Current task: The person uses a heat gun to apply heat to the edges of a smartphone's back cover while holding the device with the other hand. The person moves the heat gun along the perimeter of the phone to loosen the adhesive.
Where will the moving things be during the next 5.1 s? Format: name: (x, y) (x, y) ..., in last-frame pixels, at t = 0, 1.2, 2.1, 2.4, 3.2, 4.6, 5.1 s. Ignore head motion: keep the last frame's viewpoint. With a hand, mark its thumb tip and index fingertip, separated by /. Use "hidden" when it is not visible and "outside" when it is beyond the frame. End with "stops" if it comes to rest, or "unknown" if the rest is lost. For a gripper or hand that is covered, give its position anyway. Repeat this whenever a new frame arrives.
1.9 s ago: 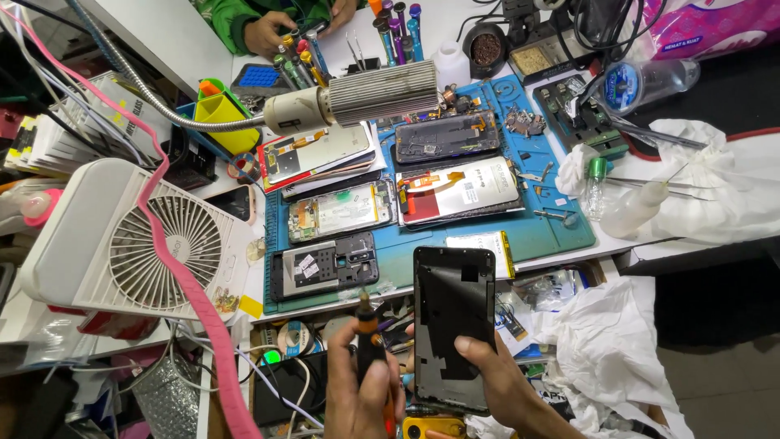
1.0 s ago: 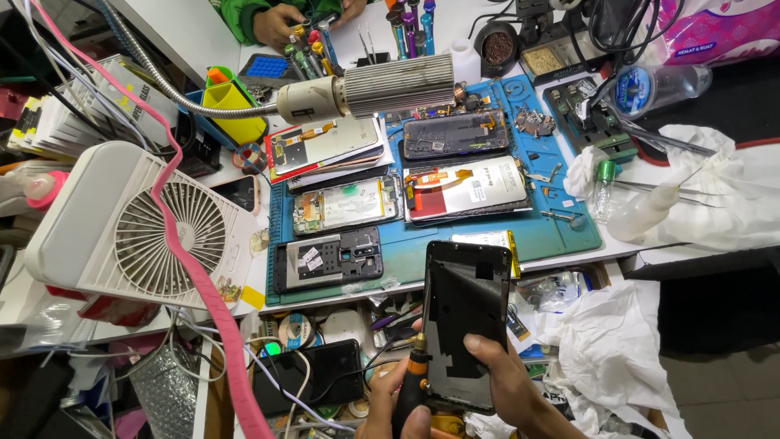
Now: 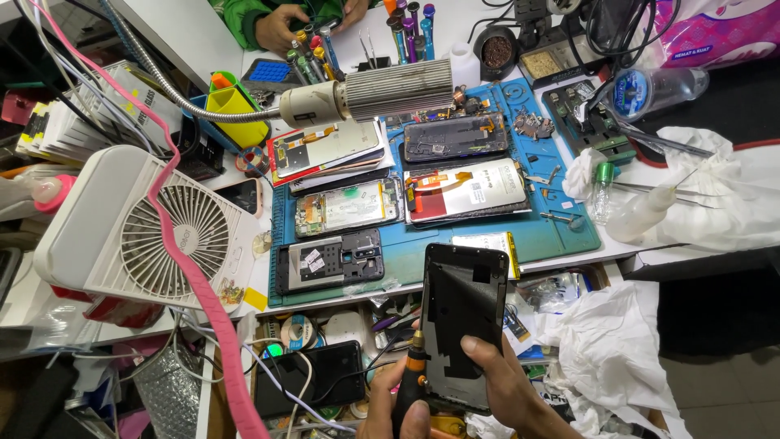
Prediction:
black smartphone frame: (463, 327) (464, 325) (467, 323) (467, 322) (461, 326) (438, 367) (455, 423)
black and orange rotary tool: (413, 372) (414, 369) (416, 369) (416, 368) (412, 365) (304, 376) (412, 434)
left hand: (419, 393)/(419, 358) (421, 388)/(417, 357) (422, 386)/(419, 355) (422, 385)/(418, 352) (418, 380)/(411, 349) (346, 401)/(312, 357) (394, 404)/(385, 410)
right hand: (464, 335)/(426, 318) (466, 334)/(443, 308) (465, 331)/(426, 314) (465, 332)/(427, 313) (462, 334)/(438, 321) (447, 364)/(432, 387) (448, 407)/(429, 409)

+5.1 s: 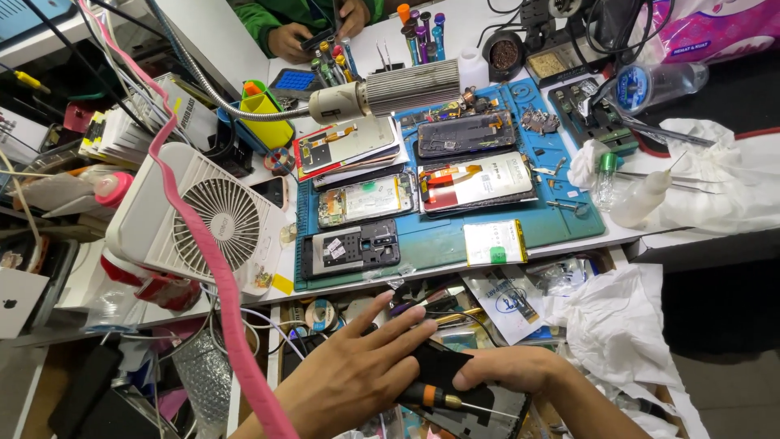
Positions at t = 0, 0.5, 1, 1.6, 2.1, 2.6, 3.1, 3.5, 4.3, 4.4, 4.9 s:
black smartphone frame: (463, 390) (433, 347) (463, 276) (496, 273) (498, 272) (519, 265) (527, 266) (524, 268) (498, 280) (496, 283) (502, 277)
black and orange rotary tool: (423, 394) (396, 365) (428, 308) (468, 311) (470, 313) (404, 326) (429, 366) (420, 363) (410, 356) (410, 354) (404, 361)
left hand: (406, 368)/(399, 374) (384, 371)/(377, 348) (451, 339)/(417, 309) (491, 342)/(452, 311) (491, 341)/(455, 313) (438, 338)/(414, 333) (435, 375)/(432, 353) (424, 374)/(418, 347) (415, 365)/(414, 336) (415, 363)/(415, 334) (408, 372)/(405, 339)
right hand: (458, 379)/(441, 385) (509, 270)/(428, 314) (478, 300)/(461, 316) (484, 278)/(486, 266) (489, 276)/(488, 269) (514, 262)/(515, 251) (521, 264)/(520, 267) (517, 266)/(518, 267) (492, 275)/(492, 265) (490, 277)/(488, 270) (499, 271)/(496, 264)

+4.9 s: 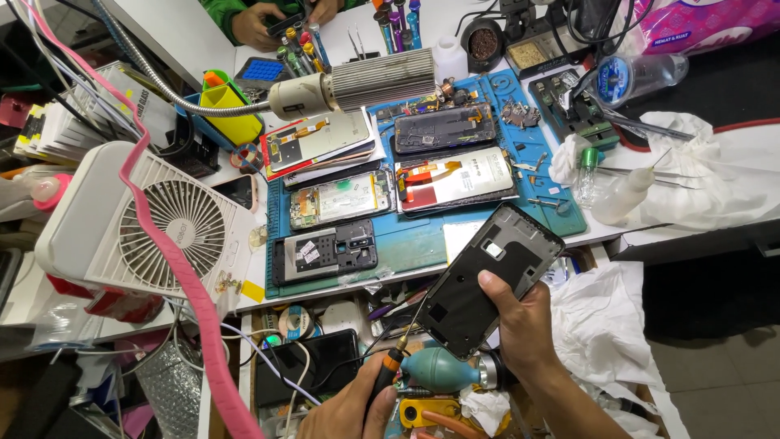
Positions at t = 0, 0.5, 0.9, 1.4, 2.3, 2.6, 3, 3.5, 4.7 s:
black smartphone frame: (489, 279) (483, 285) (486, 283) (522, 281) (531, 272) (534, 274) (528, 275) (527, 274) (480, 285)
black and orange rotary tool: (388, 370) (389, 368) (389, 367) (415, 378) hidden hidden (459, 367) (455, 372) (388, 379)
left hand: (392, 383)/(388, 346) (391, 380)/(385, 344) (391, 381)/(385, 343) (414, 386)/(426, 372) unknown
right hand: (485, 274)/(482, 266) (478, 279)/(476, 269) (480, 277)/(477, 270) (505, 283)/(511, 294) (520, 274)/(519, 279) (520, 276)/(526, 276) (515, 276)/(520, 281) (515, 276)/(516, 303) (479, 272)/(476, 278)

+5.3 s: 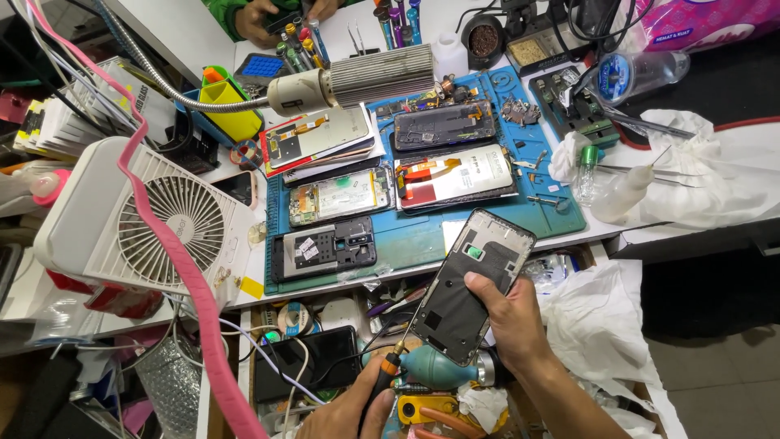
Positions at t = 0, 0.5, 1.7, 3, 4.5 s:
black smartphone frame: (473, 285) (468, 289) (467, 289) (460, 296) (458, 294)
black and orange rotary tool: (386, 373) (389, 369) (389, 369) (389, 365) (394, 351)
left hand: (390, 387)/(386, 346) (392, 382)/(388, 344) (395, 382)/(390, 345) (393, 378)/(387, 341) (403, 368)/(388, 330)
right hand: (469, 273)/(466, 284) (463, 277)/(457, 282) (461, 279)/(468, 301) (452, 285)/(453, 309) (455, 288)/(474, 322)

